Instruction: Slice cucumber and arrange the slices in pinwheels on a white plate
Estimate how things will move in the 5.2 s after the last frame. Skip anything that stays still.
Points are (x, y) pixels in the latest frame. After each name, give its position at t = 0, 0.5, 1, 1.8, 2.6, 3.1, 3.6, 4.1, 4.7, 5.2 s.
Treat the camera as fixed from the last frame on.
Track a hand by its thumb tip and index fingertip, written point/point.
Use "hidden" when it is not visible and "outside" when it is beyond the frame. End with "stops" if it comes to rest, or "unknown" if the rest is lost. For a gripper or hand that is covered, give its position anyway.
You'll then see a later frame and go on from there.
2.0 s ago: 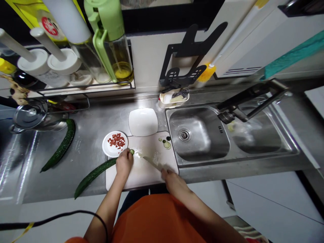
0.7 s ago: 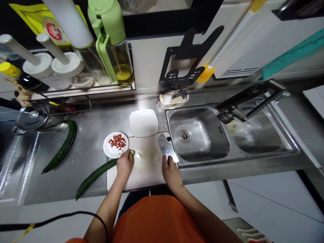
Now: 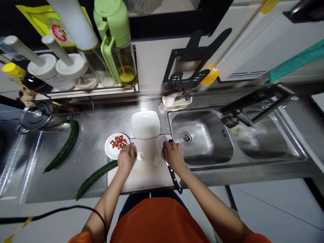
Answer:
white square plate: (146, 125) (146, 124) (146, 125) (150, 152) stops
thin cucumber slice: hidden hidden hidden hidden hidden hidden hidden (133, 154) (148, 159) (148, 159)
left hand: (132, 148)/(133, 144) (133, 129)/(132, 129) (133, 129)/(131, 127) (136, 159)/(134, 153) (138, 160)/(135, 155) (131, 158)/(132, 153) (131, 157)/(133, 154) (133, 158)/(132, 157) (146, 157)/(146, 158) (148, 154)/(147, 159)
right hand: (166, 149)/(166, 142) (160, 127)/(160, 126) (161, 127)/(161, 127) (169, 158)/(168, 149) (170, 159)/(169, 150) (170, 159)/(169, 151) (170, 159)/(170, 151) (167, 158)/(167, 148) (151, 157)/(150, 158) (150, 159)/(149, 160)

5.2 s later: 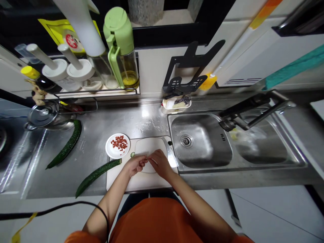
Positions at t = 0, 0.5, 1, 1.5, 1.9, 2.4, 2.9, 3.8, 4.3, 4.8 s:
thin cucumber slice: (147, 159) (150, 153) (150, 142) stops
left hand: (147, 154)/(146, 159) (148, 149)/(148, 151) (149, 140)/(150, 140) (148, 140)/(148, 140) (148, 142)/(149, 140) (148, 142)/(149, 140) (144, 142)/(145, 140) (132, 157)/(131, 152) (132, 157)/(133, 152) (131, 157)/(131, 156)
right hand: (149, 158)/(147, 160) (152, 153)/(150, 156) (153, 142)/(152, 144) (152, 142)/(153, 143) (153, 147)/(150, 143) (152, 149)/(148, 143) (153, 150)/(150, 144) (156, 162)/(151, 157) (155, 162)/(151, 159) (153, 161)/(149, 159)

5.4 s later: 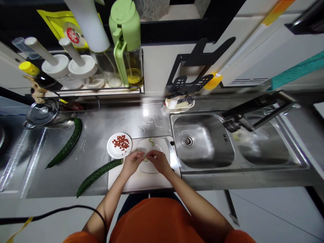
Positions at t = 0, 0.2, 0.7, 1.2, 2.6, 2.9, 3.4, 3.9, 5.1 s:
thin cucumber slice: (145, 158) (146, 158) (148, 158) (149, 154) (151, 143) stops
left hand: (144, 157)/(144, 154) (144, 154)/(144, 155) (146, 157)/(147, 157) (148, 154)/(146, 153) (150, 144)/(151, 143) (150, 144)/(151, 142) (150, 145)/(153, 143) (148, 144)/(151, 142) (133, 157)/(133, 153)
right hand: (148, 156)/(146, 157) (149, 156)/(148, 157) (150, 157)/(149, 158) (153, 154)/(151, 155) (154, 140)/(153, 141) (154, 140)/(154, 141) (154, 141)/(154, 142) (156, 140)/(155, 142) (156, 163)/(155, 165)

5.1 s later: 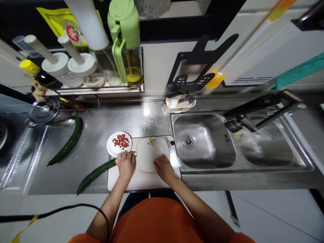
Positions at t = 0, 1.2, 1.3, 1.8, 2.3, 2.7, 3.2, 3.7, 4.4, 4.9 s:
thin cucumber slice: (134, 154) (149, 159) (149, 159) (153, 159) (157, 157) (162, 153) (163, 153) (165, 153) stops
left hand: (133, 156)/(133, 153) (149, 157)/(149, 158) (149, 155)/(148, 159) (153, 157)/(152, 155) (156, 156)/(156, 155) (159, 155)/(161, 155) (160, 154)/(161, 153) (161, 155)/(162, 155) stops
right hand: (156, 162)/(154, 165) (152, 157)/(151, 158) (152, 157)/(151, 158) (156, 157)/(154, 159) (161, 156)/(160, 158) (165, 151)/(164, 153) (165, 150)/(165, 151) (168, 161)/(165, 152) (170, 160)/(166, 150) (171, 159)/(166, 150)

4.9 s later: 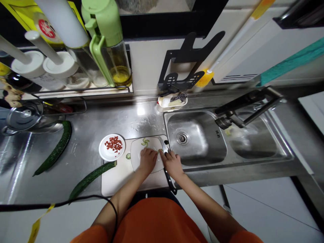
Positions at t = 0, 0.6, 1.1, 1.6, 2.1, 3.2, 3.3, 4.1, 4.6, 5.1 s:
thin cucumber slice: hidden hidden hidden (128, 156) (128, 156) (144, 163) (145, 162) (152, 159) (157, 153) (158, 152)
left hand: (157, 154)/(157, 154) (127, 159)/(128, 153) (127, 159)/(127, 153) (126, 159)/(127, 157) (126, 159)/(126, 157) (142, 158)/(143, 162) (143, 157)/(144, 162) (153, 156)/(152, 154) (156, 151)/(158, 151) (157, 150)/(158, 151)
right hand: (165, 159)/(160, 150) (159, 163)/(156, 156) (153, 169)/(150, 165) (152, 171)/(150, 168) (150, 170)/(149, 170) (147, 162)/(146, 163) (147, 163)/(146, 164) (155, 160)/(154, 161) (162, 156)/(159, 156) (161, 154)/(159, 155)

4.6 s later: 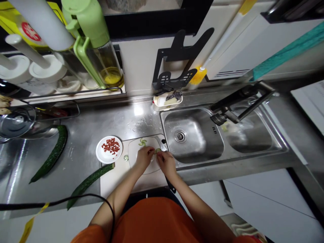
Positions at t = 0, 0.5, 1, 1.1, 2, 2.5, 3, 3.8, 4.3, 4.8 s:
thin cucumber slice: hidden hidden hidden hidden hidden hidden hidden (125, 159) (139, 162) (141, 163)
left hand: (154, 151)/(155, 151) (154, 149)/(155, 150) (154, 149)/(156, 150) (154, 149)/(155, 150) (152, 149)/(153, 149) (125, 160)/(125, 155) (125, 161)/(124, 156) (122, 162)/(123, 160) (135, 162)/(137, 160) (139, 159)/(140, 163)
right hand: (160, 156)/(156, 155) (159, 153)/(157, 154) (158, 154)/(157, 154) (158, 154)/(157, 154) (160, 155)/(158, 154) (152, 163)/(150, 164) (148, 168)/(146, 169) (146, 168)/(144, 170) (142, 161)/(141, 161) (144, 163)/(143, 165)

